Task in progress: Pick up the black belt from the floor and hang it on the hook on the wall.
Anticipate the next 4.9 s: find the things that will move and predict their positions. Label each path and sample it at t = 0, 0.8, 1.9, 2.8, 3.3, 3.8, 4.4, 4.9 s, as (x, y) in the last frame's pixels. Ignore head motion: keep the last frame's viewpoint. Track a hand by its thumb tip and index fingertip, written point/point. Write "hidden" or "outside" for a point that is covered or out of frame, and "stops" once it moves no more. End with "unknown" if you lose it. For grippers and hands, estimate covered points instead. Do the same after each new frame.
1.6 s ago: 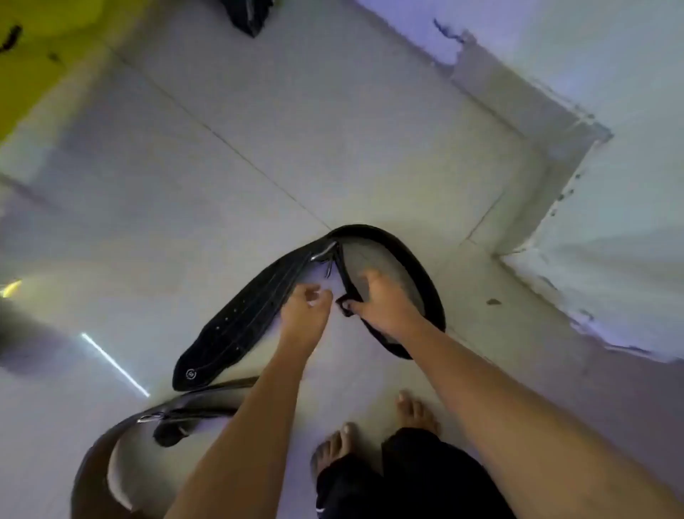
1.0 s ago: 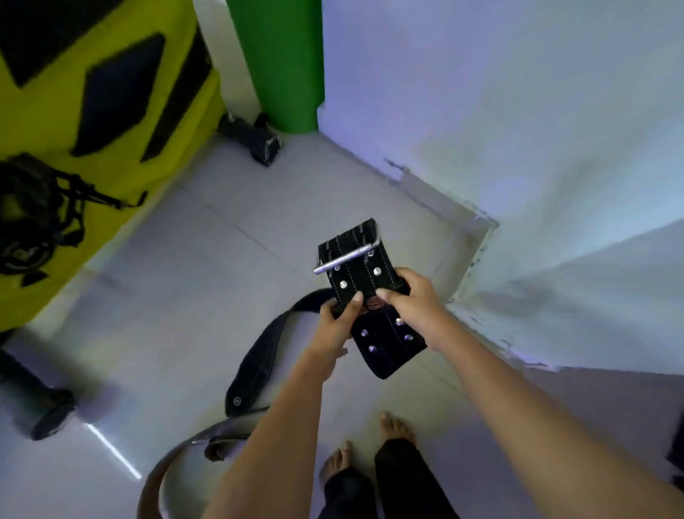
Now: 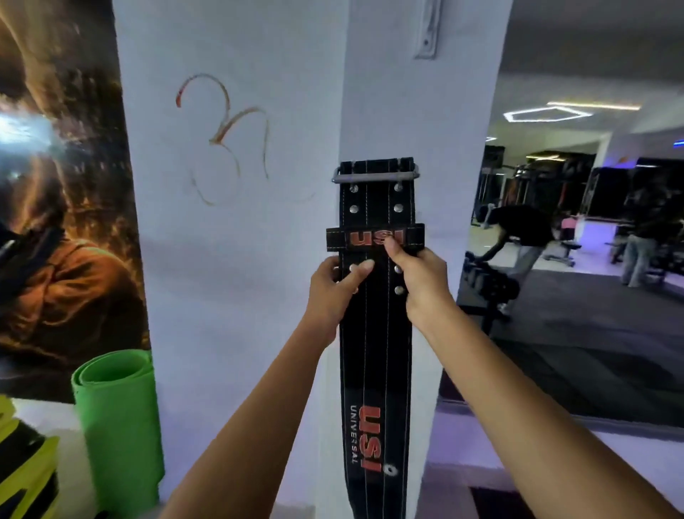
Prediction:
black USI weightlifting belt: (375, 380) (431, 349) (420, 354) (415, 367) (412, 366) (424, 363) (447, 375) (439, 377)
left hand: (370, 262)/(363, 261) (437, 288)/(434, 275) (404, 414)/(407, 393) (445, 199)/(442, 193) (432, 187)/(429, 183) (438, 187)/(438, 183) (451, 187)/(452, 183) (416, 169)/(420, 165)
right hand: (383, 238)/(387, 243) (461, 177)/(476, 181) (457, 194)/(472, 199) (442, 318)/(444, 307) (410, 417)/(411, 395) (434, 390)/(424, 400) (483, 185)/(471, 203) (473, 175)/(480, 173)

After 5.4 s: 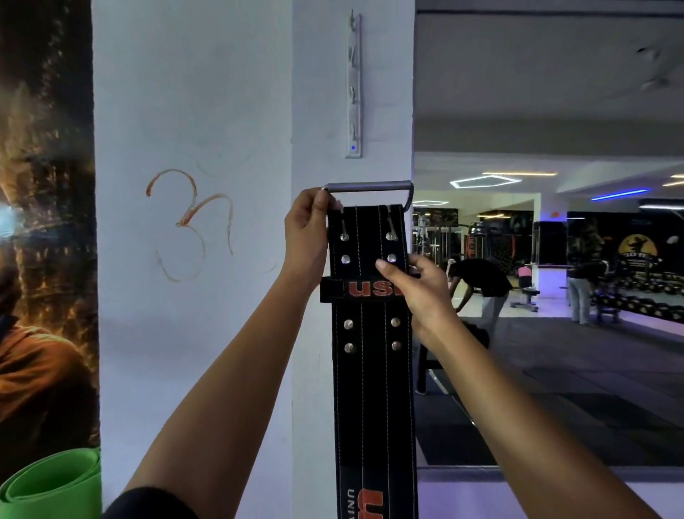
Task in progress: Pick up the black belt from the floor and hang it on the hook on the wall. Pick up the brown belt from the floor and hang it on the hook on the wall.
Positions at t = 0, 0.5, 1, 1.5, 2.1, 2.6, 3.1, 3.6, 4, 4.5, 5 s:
black USI weightlifting belt: (373, 401) (338, 337) (302, 257) (344, 229) (341, 233) (328, 242) (309, 285) stops
left hand: (323, 190)/(337, 202) (319, 174)/(332, 188) (309, 136)/(323, 148) (320, 108)/(328, 120) (325, 129)/(332, 138) (347, 158)/(334, 153) (334, 230)/(319, 215) (292, 441)/(282, 419) outside outside outside
right hand: (377, 266)/(385, 255) (391, 173)/(366, 200) (375, 130)/(362, 163) (375, 102)/(368, 128) (376, 124)/(370, 146) (367, 147)/(374, 166) (356, 227)/(371, 222) (324, 433)/(334, 403) outside outside outside

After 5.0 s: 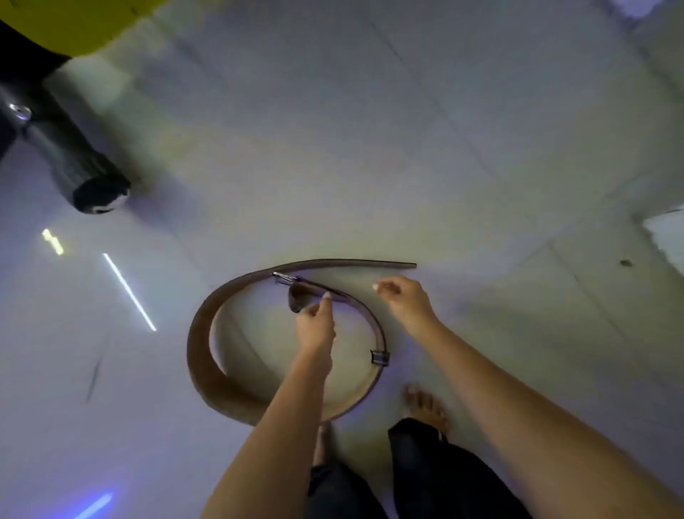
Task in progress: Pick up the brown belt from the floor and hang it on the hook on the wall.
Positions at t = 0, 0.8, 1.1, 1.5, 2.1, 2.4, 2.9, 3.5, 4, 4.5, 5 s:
brown and black Rishi Fitness belt: (208, 369) (451, 498) hidden hidden hidden hidden hidden hidden hidden hidden hidden
left hand: (330, 297)/(337, 312) (436, 204)/(421, 215) unknown
right hand: (374, 288)/(374, 289) (479, 270)/(476, 272) unknown

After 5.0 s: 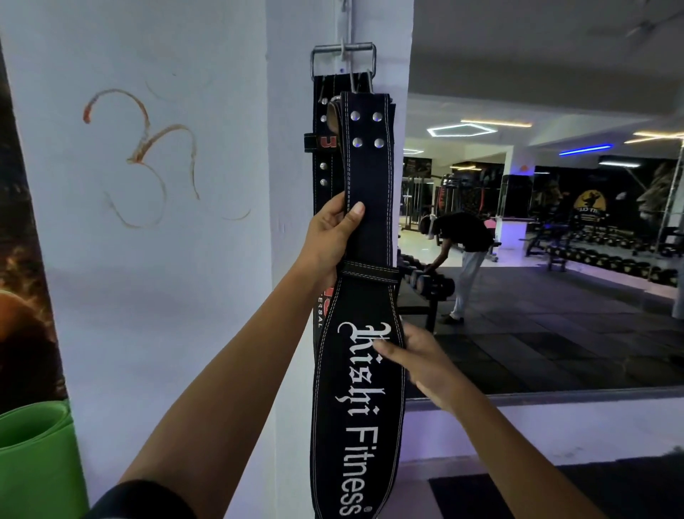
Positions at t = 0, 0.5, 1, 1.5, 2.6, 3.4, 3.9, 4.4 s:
brown and black Rishi Fitness belt: (361, 358) (367, 345) (362, 353) (343, 370) (327, 241) (346, 178) (345, 181) (340, 189)
left hand: (362, 208)/(370, 194) (361, 184)/(369, 170) (367, 211)/(375, 199) (325, 154)/(321, 167) (309, 16)/(325, 38) outside/(331, 9) outside/(334, 20) (341, 50)/(332, 18)
right hand: (372, 344)/(365, 326) (371, 328)/(366, 317) (376, 166)/(368, 183) (350, 200)/(370, 158) (367, 19)/(351, 36) outside/(357, 9) (365, 1)/(361, 34) (354, 49)/(366, 27)

